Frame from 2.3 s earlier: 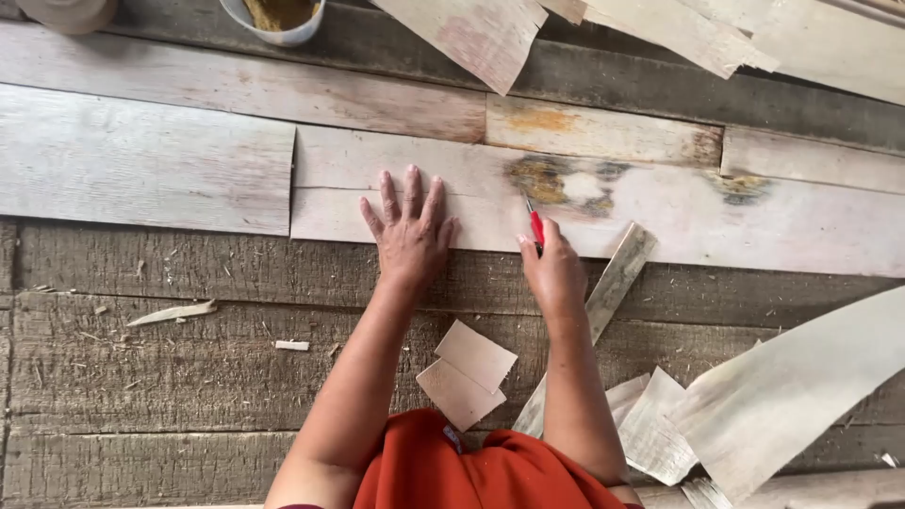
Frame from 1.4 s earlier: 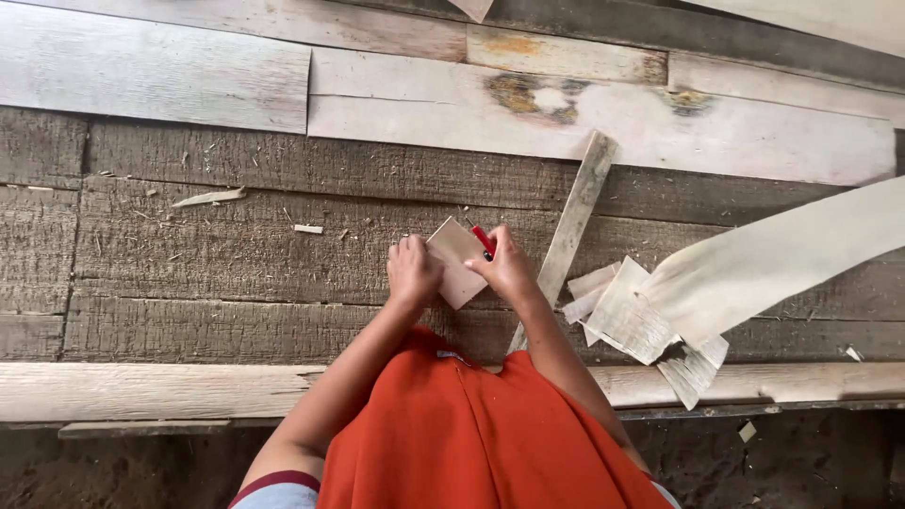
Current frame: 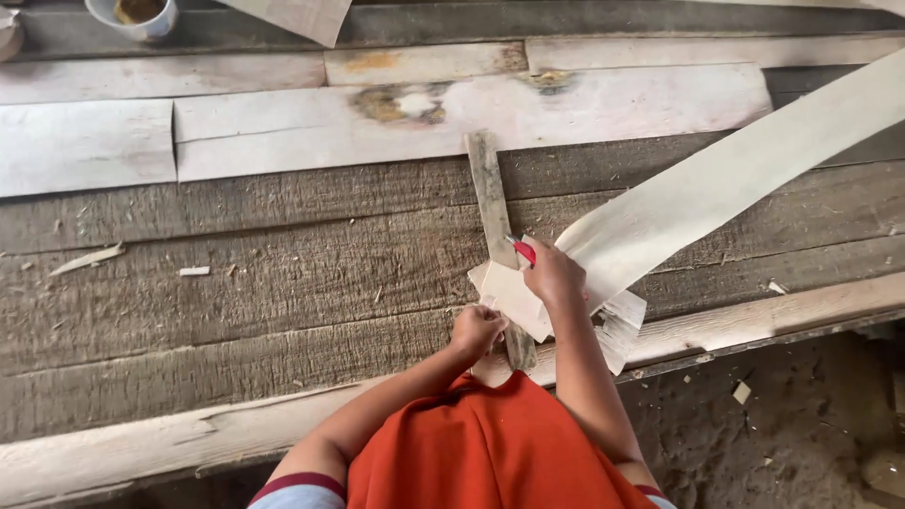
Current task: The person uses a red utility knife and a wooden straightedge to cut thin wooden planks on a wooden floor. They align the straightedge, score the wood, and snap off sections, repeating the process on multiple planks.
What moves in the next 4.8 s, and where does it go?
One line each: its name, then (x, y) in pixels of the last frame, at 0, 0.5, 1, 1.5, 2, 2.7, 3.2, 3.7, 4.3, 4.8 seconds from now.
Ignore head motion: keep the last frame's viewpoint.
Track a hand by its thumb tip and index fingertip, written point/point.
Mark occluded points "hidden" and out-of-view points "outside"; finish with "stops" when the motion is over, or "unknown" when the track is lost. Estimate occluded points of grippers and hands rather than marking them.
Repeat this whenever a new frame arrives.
red utility knife: (523, 250) (536, 237) (557, 143) (548, 117) (548, 118) (550, 120) (558, 106) (557, 113) (557, 116) (557, 103)
left hand: (503, 325)/(502, 327) (487, 243)/(486, 240) (455, 152)/(441, 131) (423, 104)/(403, 86) stops
right hand: (527, 270)/(528, 252) (522, 254)/(533, 243) (553, 152)/(562, 139) (546, 127)/(555, 116) (549, 129)/(556, 117) (549, 131)/(557, 117) (552, 112)/(564, 103) (554, 125)/(564, 109) (555, 129)/(565, 112) (552, 110)/(563, 99)

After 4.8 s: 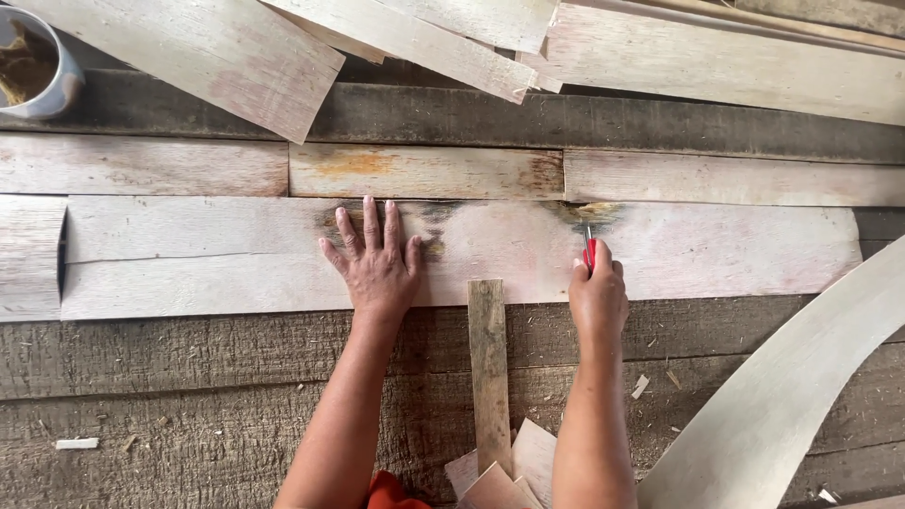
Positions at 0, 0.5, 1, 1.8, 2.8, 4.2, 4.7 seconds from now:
red utility knife: (590, 252) (574, 269) (533, 269) (500, 275) (496, 275) (518, 259) (478, 241)
left hand: (417, 240)/(390, 205) (417, 240)/(389, 205) (409, 245)/(383, 207) (412, 243)/(384, 206) (469, 261)/(457, 221) stops
right hand: (583, 265)/(598, 245) (566, 277)/(582, 255) (530, 282)/(541, 255) (488, 288)/(510, 259) (485, 288)/(508, 258) (508, 263)/(524, 240) (472, 250)/(484, 209)

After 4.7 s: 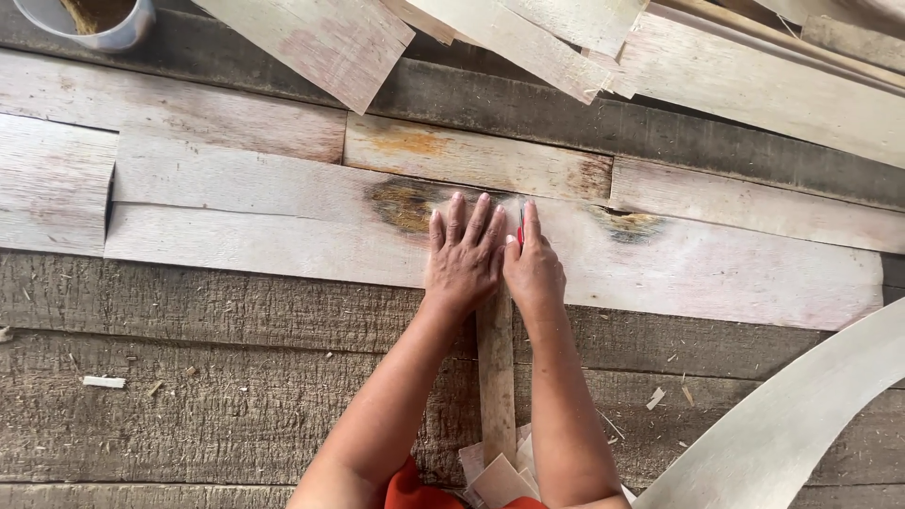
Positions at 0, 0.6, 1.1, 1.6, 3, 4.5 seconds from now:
red utility knife: (520, 235) (515, 326) (521, 260) (504, 305) (501, 304) (519, 236)
wooden straightedge: (496, 375) (506, 391) (507, 319) (504, 316) (500, 308) (500, 309)
left hand: (503, 252)/(502, 211) (482, 235)/(488, 197) (480, 244)/(490, 206) (500, 261)/(497, 216) (497, 261)/(499, 217) (498, 283)/(503, 217)
right hand: (513, 243)/(531, 204) (485, 354)/(519, 321) (489, 286)/(524, 257) (482, 327)/(518, 286) (475, 325)/(515, 285) (511, 241)/(531, 203)

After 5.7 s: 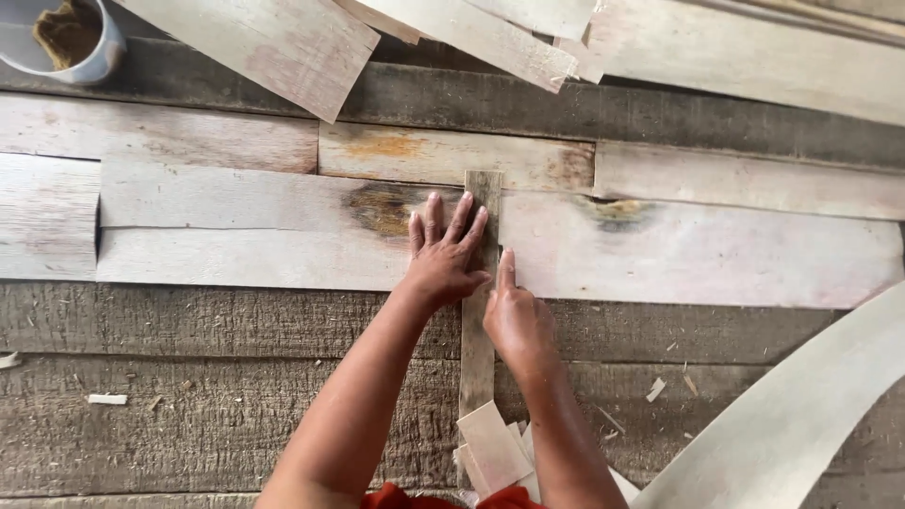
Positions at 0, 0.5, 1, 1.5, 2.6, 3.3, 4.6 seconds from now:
red utility knife: (501, 269) (500, 293) (517, 327) (506, 229) (498, 294) (510, 229) (501, 270)
right hand: (498, 295)/(510, 256) (495, 333)/(504, 283) (511, 339)/(531, 291) (499, 240)/(515, 199) (500, 332)/(508, 289) (502, 243)/(519, 201) (500, 299)/(511, 258)

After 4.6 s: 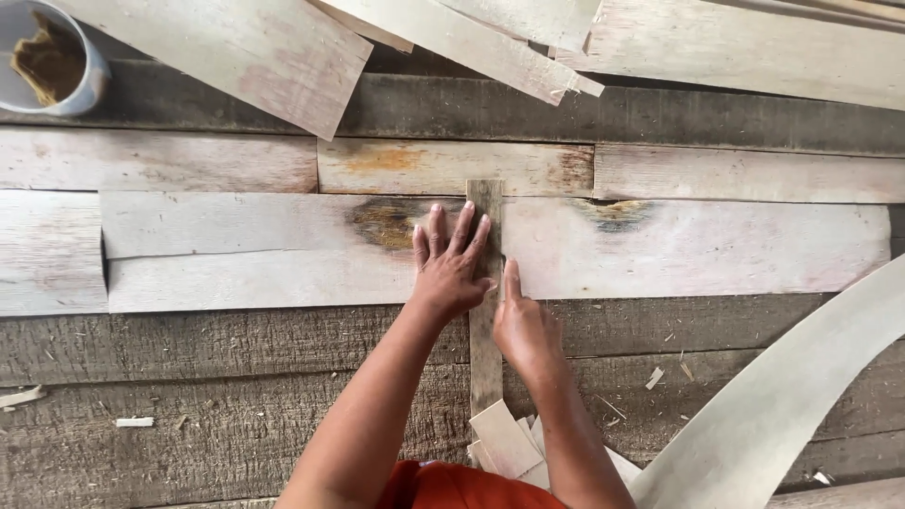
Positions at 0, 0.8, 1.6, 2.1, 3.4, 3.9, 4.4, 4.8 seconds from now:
red utility knife: (503, 277) (528, 316) (502, 231) (503, 264) (562, 327) (579, 330) (491, 295) (595, 300)
wooden straightedge: (485, 314) (490, 313) (485, 311) (486, 312) (484, 321) (482, 323) (481, 319) (566, 343)
left hand: (493, 288)/(486, 220) (489, 282)/(492, 217) (486, 285)/(486, 220) (492, 287)/(487, 219) (489, 289)/(483, 219) (490, 289)/(484, 221) (436, 269)/(450, 236) (356, 324)/(341, 310)
right hand: (504, 306)/(512, 264) (517, 331)/(540, 279) (504, 256)/(510, 209) (501, 296)/(507, 249) (561, 302)/(569, 305) (579, 307)/(579, 308) (461, 312)/(493, 273) (572, 325)/(587, 308)

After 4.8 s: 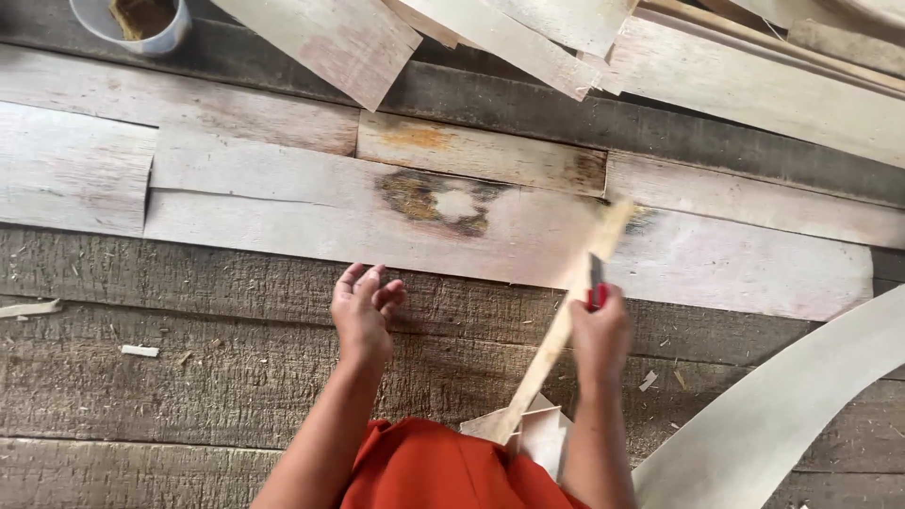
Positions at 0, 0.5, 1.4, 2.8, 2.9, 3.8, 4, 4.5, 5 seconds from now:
red utility knife: (595, 288) (513, 262) (522, 249) (592, 306) (525, 296) (506, 239) (499, 226) (571, 254) (550, 266)
wooden straightedge: (566, 322) (557, 329) (557, 329) (557, 329) (557, 329) (557, 329) (557, 329) (584, 335) (588, 332)
long pale veneer plank with knots: (516, 238) (516, 238) (516, 238) (516, 238) (516, 238) (516, 238) (516, 238) (739, 280) (732, 284)
short cracked veneer section with a knot: hidden hidden (270, 130) (390, 235) (390, 236) (369, 224) stops
left hand: (371, 277)/(357, 267) (358, 267)/(348, 264) (425, 254)/(423, 239) (411, 302)/(420, 253) (425, 297)/(425, 255) (423, 293)/(414, 255) (425, 293)/(412, 258) (429, 293)/(409, 256) (402, 276)/(375, 236)
right hand: (572, 309)/(587, 296) (509, 286)/(521, 240) (511, 258)/(519, 239) (572, 300)/(577, 294) (520, 296)/(518, 270) (501, 242)/(505, 214) (486, 229)/(496, 202) (558, 254)/(578, 245) (526, 277)/(549, 267)

